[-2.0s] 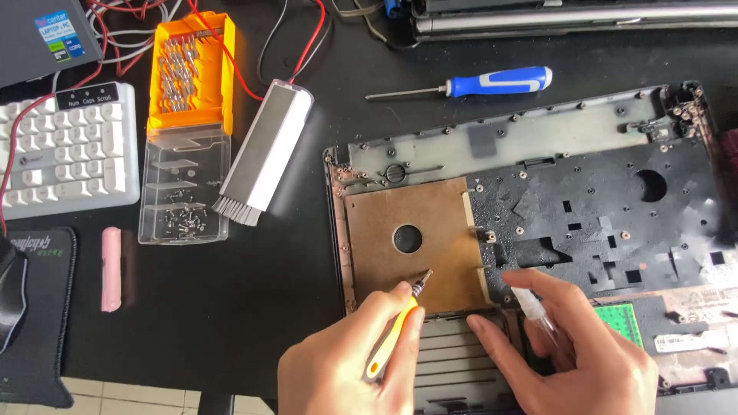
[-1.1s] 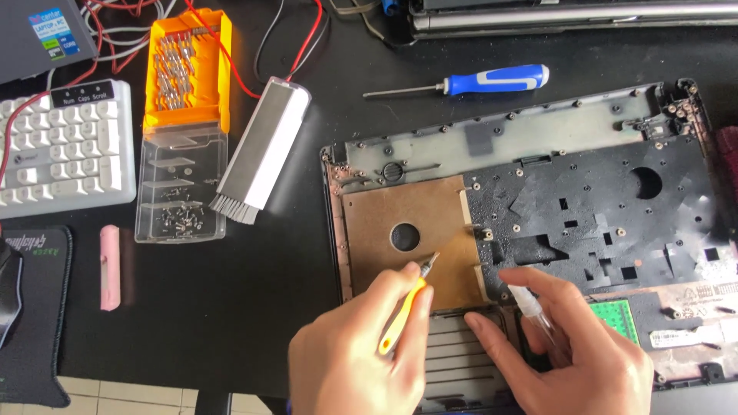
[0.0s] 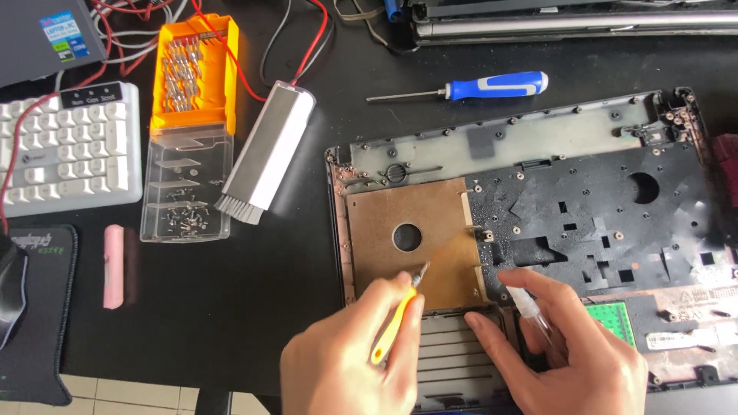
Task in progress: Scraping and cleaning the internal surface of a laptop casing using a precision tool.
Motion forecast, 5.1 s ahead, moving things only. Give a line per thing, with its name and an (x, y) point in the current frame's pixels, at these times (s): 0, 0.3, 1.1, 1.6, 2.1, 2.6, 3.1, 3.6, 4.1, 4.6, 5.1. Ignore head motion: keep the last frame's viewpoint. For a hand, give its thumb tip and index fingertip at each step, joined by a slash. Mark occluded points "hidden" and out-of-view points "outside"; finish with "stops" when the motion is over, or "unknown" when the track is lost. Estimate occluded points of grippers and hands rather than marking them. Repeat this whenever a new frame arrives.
yellow precision screwdriver: (399, 315) (387, 331) (394, 322) (404, 308) (386, 332) (395, 320) (392, 322) (383, 338) (395, 320) (386, 327) (380, 332)
left hand: (416, 301)/(415, 295) (405, 315)/(401, 305) (412, 308)/(410, 299) (422, 298)/(419, 295) (404, 321)/(400, 310) (413, 307)/(411, 298) (411, 311)/(411, 294) (394, 324)/(398, 303) (407, 311)/(411, 286) (399, 317)/(406, 292) (393, 322)/(398, 303)

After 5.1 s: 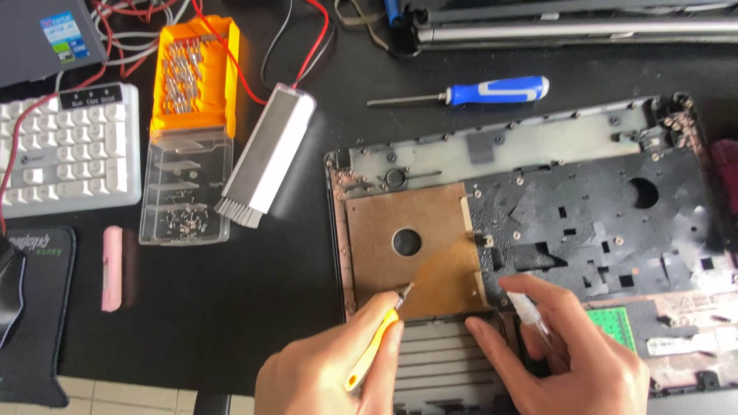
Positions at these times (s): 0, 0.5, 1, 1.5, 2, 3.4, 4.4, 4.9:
yellow precision screwdriver: (379, 337) (397, 313) (387, 328) (380, 333) (392, 313) (380, 321) (377, 321) (386, 304)
left hand: (393, 326)/(398, 307) (406, 308)/(414, 296) (399, 320)/(406, 300) (394, 326)/(396, 304) (403, 308)/(411, 293) (394, 316)/(399, 299) (392, 317)/(394, 297) (397, 298)/(403, 286)

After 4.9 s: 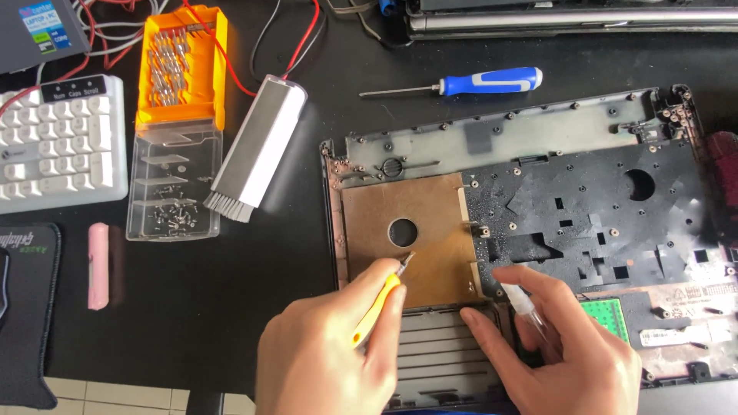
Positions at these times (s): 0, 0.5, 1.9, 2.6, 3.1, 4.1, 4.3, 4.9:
yellow precision screwdriver: (382, 300) (379, 309) (379, 302) (378, 299) (367, 314) (366, 319) (372, 309) (359, 323)
left hand: (393, 294)/(399, 282) (392, 301)/(397, 284) (392, 297)/(397, 281) (389, 293)/(394, 280) (383, 306)/(387, 292) (379, 310)/(383, 283) (388, 300)/(393, 280) (375, 312)/(377, 290)

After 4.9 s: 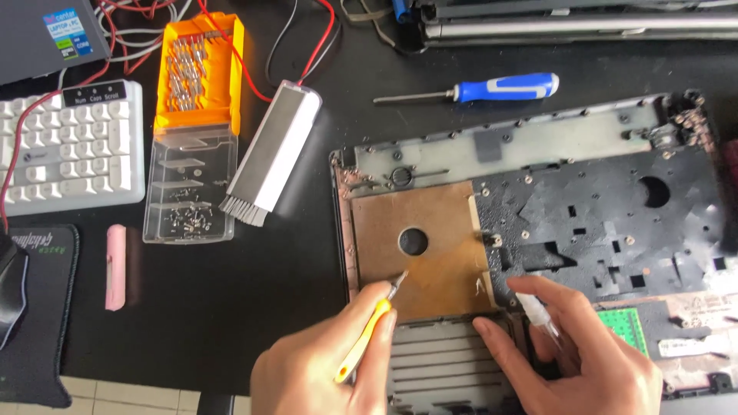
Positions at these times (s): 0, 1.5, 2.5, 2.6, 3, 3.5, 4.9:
yellow precision screwdriver: (370, 327) (370, 328) (370, 327) (359, 338) (360, 344) (368, 330) (387, 304)
left hand: (386, 317)/(389, 295) (386, 318)/(389, 297) (387, 316)/(391, 300) (372, 332)/(377, 303) (375, 335)/(378, 306) (385, 324)/(386, 299) (397, 301)/(402, 285)

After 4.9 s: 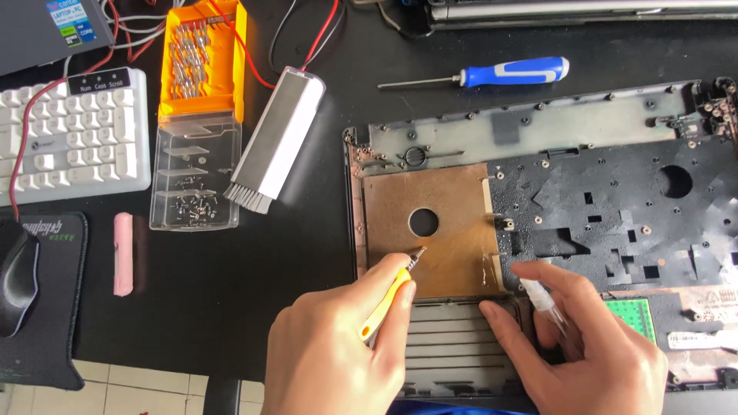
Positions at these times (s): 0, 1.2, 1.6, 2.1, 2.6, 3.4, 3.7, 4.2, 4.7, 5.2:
yellow precision screwdriver: (392, 294) (386, 313) (381, 323) (378, 323) (391, 307) (387, 324) (402, 310) (381, 335) (396, 317) (405, 317)
left hand: (402, 291)/(407, 275) (401, 308)/(407, 290) (399, 317)/(401, 290) (394, 317)/(394, 293) (403, 306)/(409, 289) (403, 322)/(405, 294) (414, 308)/(419, 293) (392, 332)/(400, 306) (412, 313)/(416, 289) (418, 313)/(422, 289)

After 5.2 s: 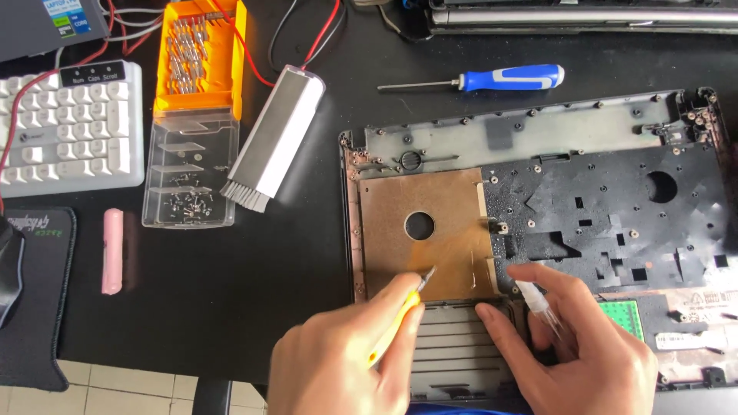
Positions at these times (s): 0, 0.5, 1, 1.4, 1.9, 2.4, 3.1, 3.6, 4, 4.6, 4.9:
yellow precision screwdriver: (401, 316) (386, 331) (411, 311) (414, 306) (382, 328) (368, 332) (366, 321) (378, 300) (381, 296) (377, 306) (374, 309)
left hand: (415, 312)/(418, 288) (399, 325)/(406, 302) (424, 309)/(430, 287) (422, 304)/(429, 289) (394, 321)/(396, 293) (381, 325)/(384, 301) (382, 316)/(383, 290) (389, 296)/(393, 280) (391, 294)/(395, 278) (389, 298)/(393, 281) (392, 303)/(390, 282)

